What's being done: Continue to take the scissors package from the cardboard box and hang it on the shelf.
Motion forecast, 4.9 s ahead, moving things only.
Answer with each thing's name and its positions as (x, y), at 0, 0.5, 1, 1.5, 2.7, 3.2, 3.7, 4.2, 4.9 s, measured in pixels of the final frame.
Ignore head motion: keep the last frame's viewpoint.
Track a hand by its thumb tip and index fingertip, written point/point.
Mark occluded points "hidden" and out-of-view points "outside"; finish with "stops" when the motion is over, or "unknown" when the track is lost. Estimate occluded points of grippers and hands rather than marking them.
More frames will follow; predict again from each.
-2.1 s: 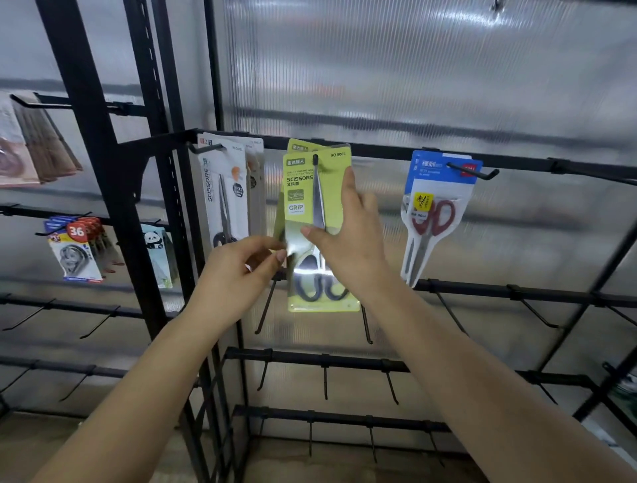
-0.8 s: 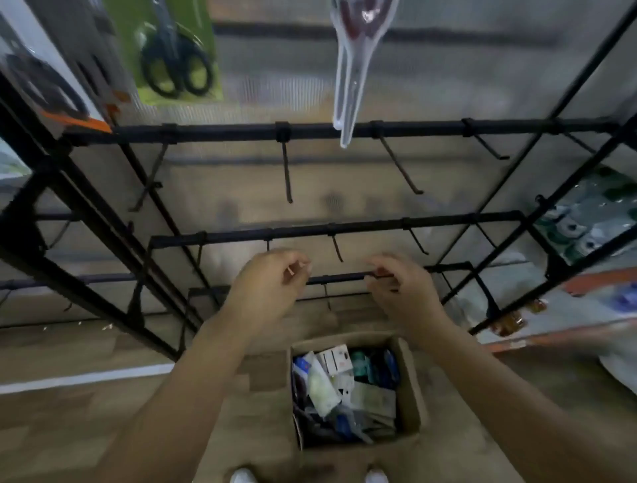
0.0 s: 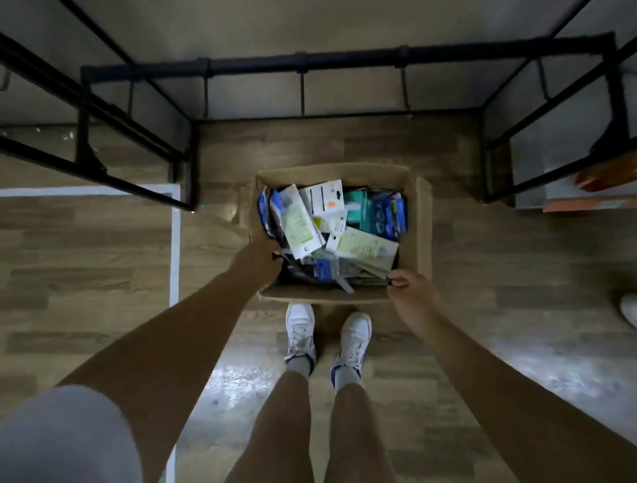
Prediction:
beige scissors package: hidden (331, 220) (329, 218) (333, 235) hidden hidden hidden hidden hidden
blue-topped package of red scissors: hidden hidden (350, 192) (360, 201) hidden hidden hidden hidden hidden
left hand: (277, 253)/(277, 241) (297, 245)/(287, 236) (309, 233)/(298, 236) (313, 251)/(303, 248) unknown
right hand: (392, 283)/(385, 272) (344, 231)/(345, 236) (317, 190)/(324, 200) (332, 212)/(341, 206) unknown

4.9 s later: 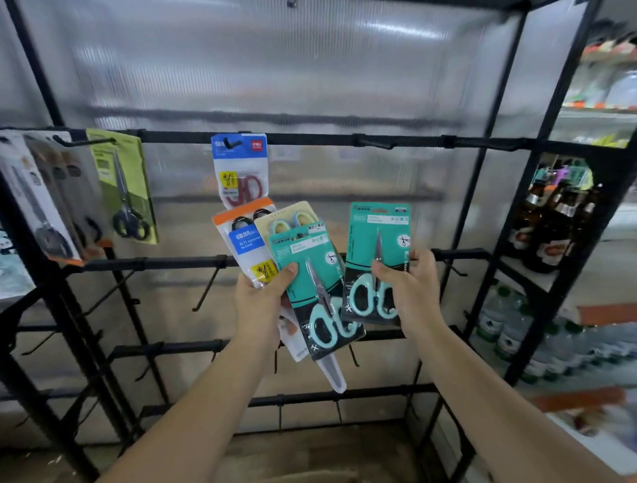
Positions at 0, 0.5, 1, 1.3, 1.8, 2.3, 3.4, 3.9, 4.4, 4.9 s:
teal scissors package: (377, 262) (395, 191) (395, 195) (395, 192) (369, 182) (360, 167) stops
teal scissors package: (317, 290) (321, 274) (325, 269) (327, 256) (321, 258) (335, 253) (396, 201) (391, 196) (369, 179) (368, 168)
beige scissors package: (289, 221) (298, 208) (304, 205) (309, 191) (304, 193) (310, 189) (326, 226) (329, 224) (327, 221) (340, 251)
blue-topped package of red scissors: (263, 271) (269, 255) (275, 250) (281, 233) (274, 234) (285, 234) (281, 231) (283, 227) (283, 222) (296, 252)
white and orange scissors package: (243, 216) (249, 207) (260, 204) (269, 187) (264, 190) (269, 191) (267, 177) (271, 178) (269, 176) (282, 202)
left hand: (294, 269)/(283, 262) (297, 249)/(284, 250) (303, 244)/(292, 243) (308, 232)/(299, 227) (303, 234)/(295, 229) (315, 229)/(306, 222) (308, 222)/(302, 217) (309, 220)/(302, 215) (307, 216)/(300, 212) (318, 246)/(312, 238)
right hand: (371, 264)/(395, 253) (390, 189)/(420, 150) (392, 198)/(421, 162) (394, 198)/(423, 160) (368, 179)/(383, 147) (337, 225)/(338, 217) (405, 194)/(422, 170) (403, 191)/(413, 161) (380, 169)/(389, 141) (343, 263)/(341, 255)

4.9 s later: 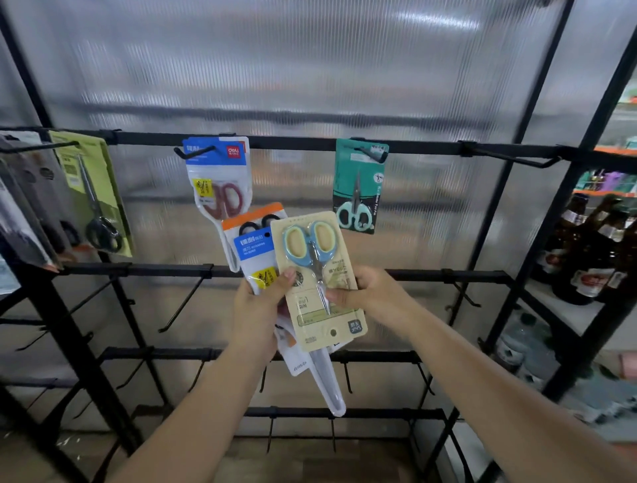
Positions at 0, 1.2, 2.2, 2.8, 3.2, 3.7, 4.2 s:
beige scissors package: (318, 281) (398, 271) (526, 220) (469, 196) (453, 190) stops
blue-topped package of red scissors: (267, 279) (344, 311) (420, 288) (416, 272) (385, 285) (304, 285) (236, 283)
white and orange scissors package: (253, 220) (312, 247) (451, 303) (446, 285) (418, 302) (283, 271) (187, 255)
left hand: (293, 273)/(288, 263) (361, 290)/(350, 280) (432, 264)/(420, 255) (433, 248)/(424, 245) (404, 266)/(390, 255) (267, 247)/(296, 257) (173, 249)/(203, 247)
right hand: (321, 295)/(321, 284) (427, 286)/(429, 286) (565, 191)/(571, 166) (486, 197)/(493, 169) (400, 277)/(408, 254) (315, 261)/(311, 253) (245, 247)/(246, 242)

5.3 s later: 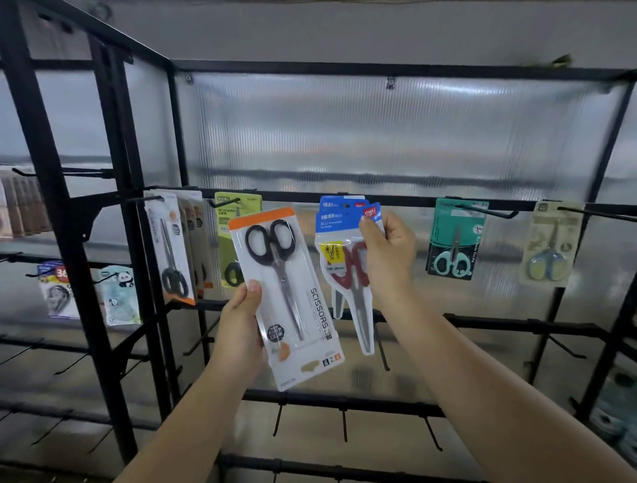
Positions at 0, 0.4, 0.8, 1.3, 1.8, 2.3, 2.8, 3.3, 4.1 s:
blue-topped package of red scissors: (350, 267) (354, 266) (347, 248) (342, 244) stops
white and orange scissors package: (287, 297) (285, 292) (285, 283) (264, 289) (310, 311) (260, 294) (196, 274) (134, 258) (119, 257)
left hand: (260, 279)/(278, 273) (257, 274)/(274, 270) (259, 267)/(276, 263) (254, 291)/(262, 282) (252, 333)/(262, 322) (210, 343)/(221, 331) (120, 309)/(125, 312) (113, 292)/(120, 296) (109, 277)/(119, 279)
right hand: (363, 219)/(363, 228) (365, 218)/(370, 233) (358, 216)/(367, 225) (311, 326)/(311, 313) (354, 272)/(363, 260) (278, 281)/(282, 269) (201, 276)/(217, 265) (147, 241)/(153, 212) (136, 229)/(139, 181)

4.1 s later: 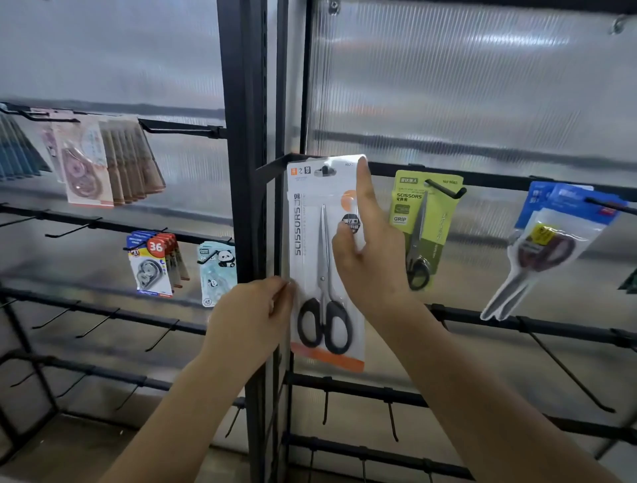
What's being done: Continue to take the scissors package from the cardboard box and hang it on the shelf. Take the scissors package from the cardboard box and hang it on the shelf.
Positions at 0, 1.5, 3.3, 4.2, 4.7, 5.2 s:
left hand: (291, 280)/(291, 280) outside outside outside outside outside
right hand: (343, 221)/(367, 155) outside outside outside outside outside

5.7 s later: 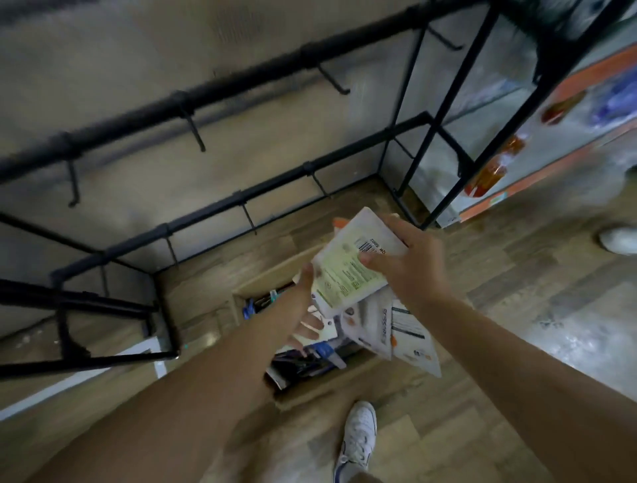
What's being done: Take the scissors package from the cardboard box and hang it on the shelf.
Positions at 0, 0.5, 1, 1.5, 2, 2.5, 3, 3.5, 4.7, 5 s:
white and orange scissors package: (368, 324) (310, 285) hidden hidden hidden hidden hidden hidden hidden hidden
lime green scissors package: (353, 261) (69, 215) hidden hidden hidden hidden hidden hidden hidden hidden
left hand: (309, 259)/(328, 305) outside/(240, 132) unknown

